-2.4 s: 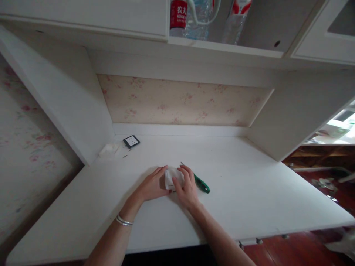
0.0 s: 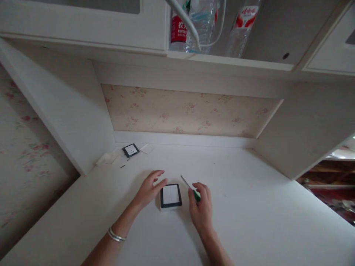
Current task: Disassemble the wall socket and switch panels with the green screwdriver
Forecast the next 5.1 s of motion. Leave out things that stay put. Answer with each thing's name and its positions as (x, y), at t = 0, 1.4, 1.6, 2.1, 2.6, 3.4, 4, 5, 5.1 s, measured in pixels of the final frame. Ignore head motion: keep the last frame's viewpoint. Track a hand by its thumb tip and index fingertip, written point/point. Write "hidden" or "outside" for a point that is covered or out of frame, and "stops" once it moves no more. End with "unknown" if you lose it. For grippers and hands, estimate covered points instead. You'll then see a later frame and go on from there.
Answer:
green screwdriver: (196, 194) (206, 191) (201, 189) (205, 186) (206, 191) (201, 191) (202, 190) (202, 193) (201, 193)
white switch rocker cover: (175, 194) (175, 194) (175, 194) (175, 194) (175, 194) (176, 194) (156, 182) (150, 171) (149, 166)
left hand: (165, 179)/(165, 171) (176, 209)/(175, 187) (176, 210)/(175, 187) (175, 210)/(175, 188) (176, 210)/(175, 188) (176, 210)/(174, 187) (166, 187)/(161, 173) (153, 175)/(150, 170) (152, 170)/(149, 166)
right hand: (192, 191)/(192, 186) (214, 186)/(224, 182) (205, 185)/(215, 178) (210, 180)/(215, 179) (214, 187)/(218, 188) (207, 188)/(211, 189) (210, 188)/(214, 189) (212, 193)/(217, 190) (211, 192)/(217, 189)

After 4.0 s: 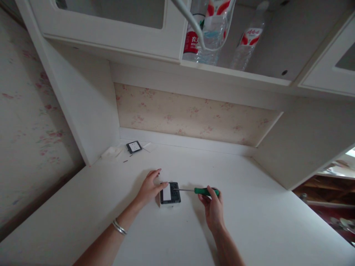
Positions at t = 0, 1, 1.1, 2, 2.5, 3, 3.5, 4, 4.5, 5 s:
green screwdriver: (200, 191) (200, 192) (199, 192) (190, 185) (195, 189) (194, 189) (194, 193) (194, 192) (199, 192) (201, 190)
white switch rocker cover: (158, 177) (152, 168) (152, 163) (152, 155) stops
white switch rocker cover: (166, 192) (166, 192) (166, 192) (166, 192) (166, 192) (166, 192) (166, 192) (165, 188) (147, 167) (145, 159)
left hand: (167, 182)/(163, 170) (155, 172)/(151, 166) (154, 166)/(151, 163) (167, 202)/(168, 182) (167, 200)/(168, 183) (166, 200)/(167, 183) (167, 200)/(168, 183) (168, 197)/(168, 183) (151, 171)/(147, 162) (153, 168)/(154, 164)
right hand: (208, 187)/(211, 189) (210, 190)/(215, 189) (210, 190)/(215, 187) (193, 180)/(200, 177) (204, 183)/(207, 184) (202, 186)/(205, 185) (203, 188)/(205, 189) (205, 189)/(207, 189) (209, 190)/(211, 190) (210, 189)/(211, 191)

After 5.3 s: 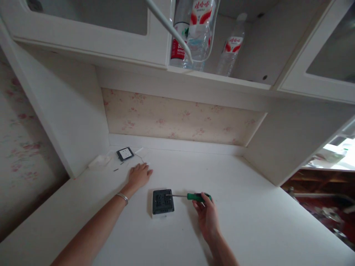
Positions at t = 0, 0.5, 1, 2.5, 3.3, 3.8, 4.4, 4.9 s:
green screwdriver: (193, 197) (197, 193) (182, 182) (162, 178) (160, 176) (158, 177) stops
left hand: (151, 171)/(149, 168) (154, 187)/(155, 179) (159, 216)/(159, 189) (159, 214)/(160, 188) (162, 171)/(168, 158) (163, 168)/(170, 156) (162, 169)/(167, 161) (162, 169)/(167, 161)
right hand: (202, 194)/(203, 195) (209, 188)/(207, 190) (187, 171)/(189, 169) (160, 168)/(163, 165) (159, 170)/(161, 156) (165, 182)/(168, 162) (163, 216)/(170, 184) (161, 217)/(169, 187)

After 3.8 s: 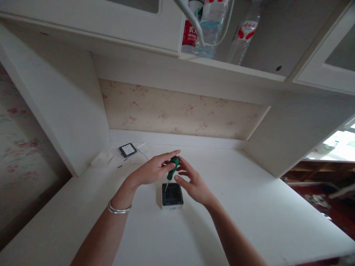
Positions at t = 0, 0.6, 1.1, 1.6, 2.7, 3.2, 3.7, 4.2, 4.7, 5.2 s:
left hand: (176, 165)/(181, 152) (174, 166)/(178, 157) (174, 166)/(178, 157) (175, 165)/(178, 156) (173, 160)/(175, 152) (170, 166)/(179, 158) (170, 165)/(174, 157) (172, 162)/(175, 152) (167, 161)/(178, 154) (176, 161)/(173, 156)
right hand: (178, 178)/(179, 158) (174, 212)/(179, 180) (172, 212)/(178, 183) stops

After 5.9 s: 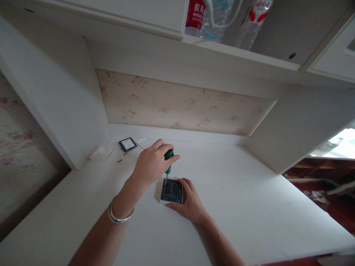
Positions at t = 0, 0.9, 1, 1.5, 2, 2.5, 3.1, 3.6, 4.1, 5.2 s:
left hand: (177, 156)/(175, 150) (177, 157)/(181, 145) (176, 158)/(181, 146) (176, 155)/(177, 146) (177, 159)/(180, 146) (178, 157)/(181, 149) (172, 157)/(178, 148) (176, 158)/(178, 151) (176, 158)/(176, 148) (176, 157)/(180, 149)

